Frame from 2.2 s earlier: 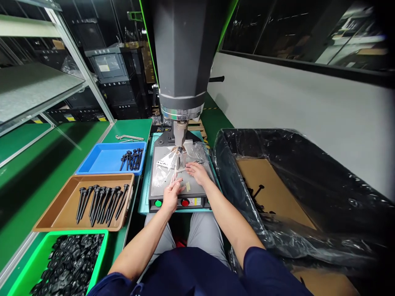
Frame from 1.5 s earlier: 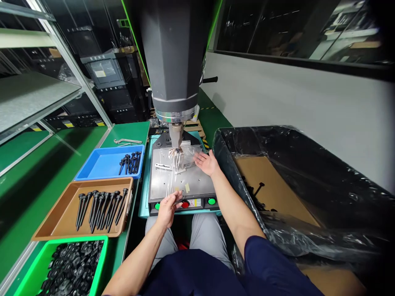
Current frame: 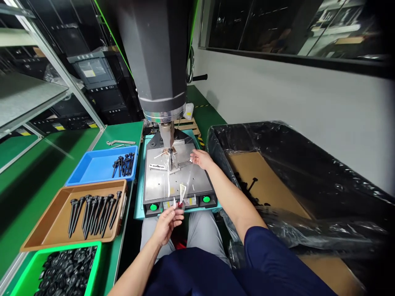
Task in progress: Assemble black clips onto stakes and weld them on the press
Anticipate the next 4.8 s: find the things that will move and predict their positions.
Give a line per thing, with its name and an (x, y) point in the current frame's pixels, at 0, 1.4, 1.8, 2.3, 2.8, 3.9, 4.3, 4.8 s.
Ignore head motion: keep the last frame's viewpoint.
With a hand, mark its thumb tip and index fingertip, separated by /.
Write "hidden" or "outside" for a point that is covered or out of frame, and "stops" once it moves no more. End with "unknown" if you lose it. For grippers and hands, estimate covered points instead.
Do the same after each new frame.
clear plastic film sheet: (175, 171) (172, 160) (172, 157) (172, 158) stops
left hand: (176, 212)/(179, 208) (151, 139)/(149, 140) (150, 135)/(149, 137) (152, 145)/(155, 149) (155, 151)/(151, 149) (148, 146)/(151, 150) (148, 148)/(151, 151) (151, 149)/(152, 152)

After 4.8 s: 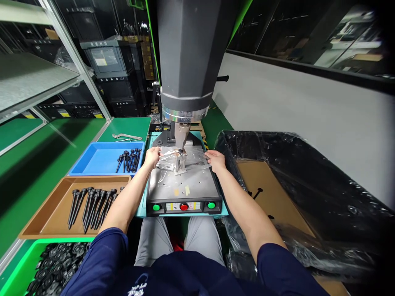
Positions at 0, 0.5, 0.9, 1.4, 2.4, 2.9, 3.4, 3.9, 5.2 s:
left hand: (160, 148)/(160, 151) (160, 145)/(163, 150) (153, 145)/(157, 152) (146, 167)/(147, 167) (153, 208)/(146, 200) (155, 207)/(146, 199) unknown
right hand: (203, 152)/(207, 152) (205, 155)/(206, 153) (209, 152)/(209, 155) (216, 174)/(217, 171) (212, 206)/(218, 194) (212, 206)/(217, 192) (212, 206)/(217, 191) (212, 206)/(218, 191) (211, 207)/(217, 194)

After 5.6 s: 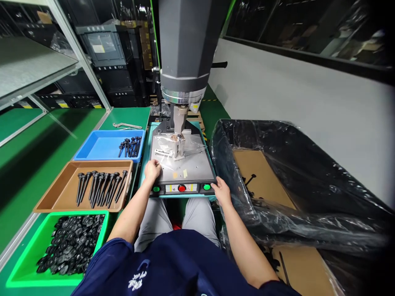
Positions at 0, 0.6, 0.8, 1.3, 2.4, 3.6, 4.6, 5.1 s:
black stake with clip: (178, 143) (178, 143) (178, 143) (178, 143) (178, 143) (179, 142) (188, 212) (181, 182)
left hand: (160, 165)/(159, 163) (159, 168)/(160, 167) (158, 171)/(158, 169) (167, 169)/(162, 164) (168, 169)/(164, 165) (162, 168)/(165, 159) (162, 176)/(159, 170) (181, 194)/(178, 184)
right hand: (211, 182)/(214, 175) (201, 165)/(199, 165) (203, 171)/(201, 170) (206, 177)/(204, 178) (195, 188)/(198, 186) (179, 137)/(178, 134) (176, 195)/(177, 198) (180, 183)/(180, 177)

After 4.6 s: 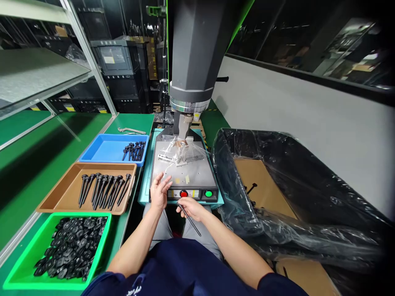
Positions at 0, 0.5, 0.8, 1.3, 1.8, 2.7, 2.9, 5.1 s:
black stake with clip: (189, 219) (184, 187) (180, 189) (178, 190) (86, 185) (81, 191) (82, 191) (87, 188)
left hand: (165, 180)/(162, 174) (184, 199)/(181, 188) (179, 194)/(179, 193) (178, 203)/(177, 202) (95, 192)/(93, 191) (93, 197)/(90, 198) (93, 196)/(91, 194) (78, 250)/(81, 249)
right hand: (177, 201)/(178, 203) (183, 188)/(183, 181) (176, 194)/(178, 184) (171, 193)/(176, 188) (168, 203)/(165, 195) (172, 219)/(171, 215) (172, 223)/(171, 218) unknown

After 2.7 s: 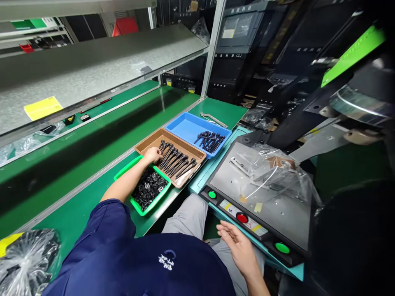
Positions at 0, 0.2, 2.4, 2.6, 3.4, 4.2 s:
black round clip: hidden hidden hidden (149, 175) (261, 202) (280, 233)
black stake: hidden hidden hidden hidden outside (278, 239)
left hand: (162, 157)/(161, 157) (162, 156)/(162, 154) (145, 186)/(145, 186) (147, 178)/(148, 177) (258, 207)/(252, 195) (275, 234)/(274, 226)

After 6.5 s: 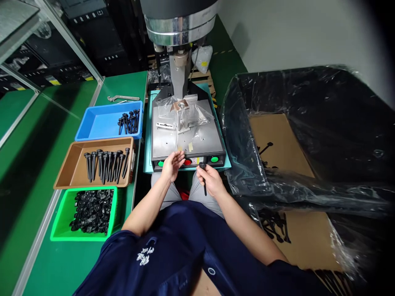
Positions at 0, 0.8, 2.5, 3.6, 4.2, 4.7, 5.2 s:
black round clip: (202, 165) (200, 146) hidden (178, 104) stops
black stake: (204, 180) (192, 155) hidden (177, 115) stops
left hand: (175, 151)/(180, 152) (167, 145)/(172, 143) (165, 129)/(171, 120) (166, 129)/(172, 122) (166, 129)/(172, 120) (165, 129)/(172, 120) (164, 134)/(168, 127)
right hand: (197, 167)/(197, 170) (191, 141)/(190, 141) unknown

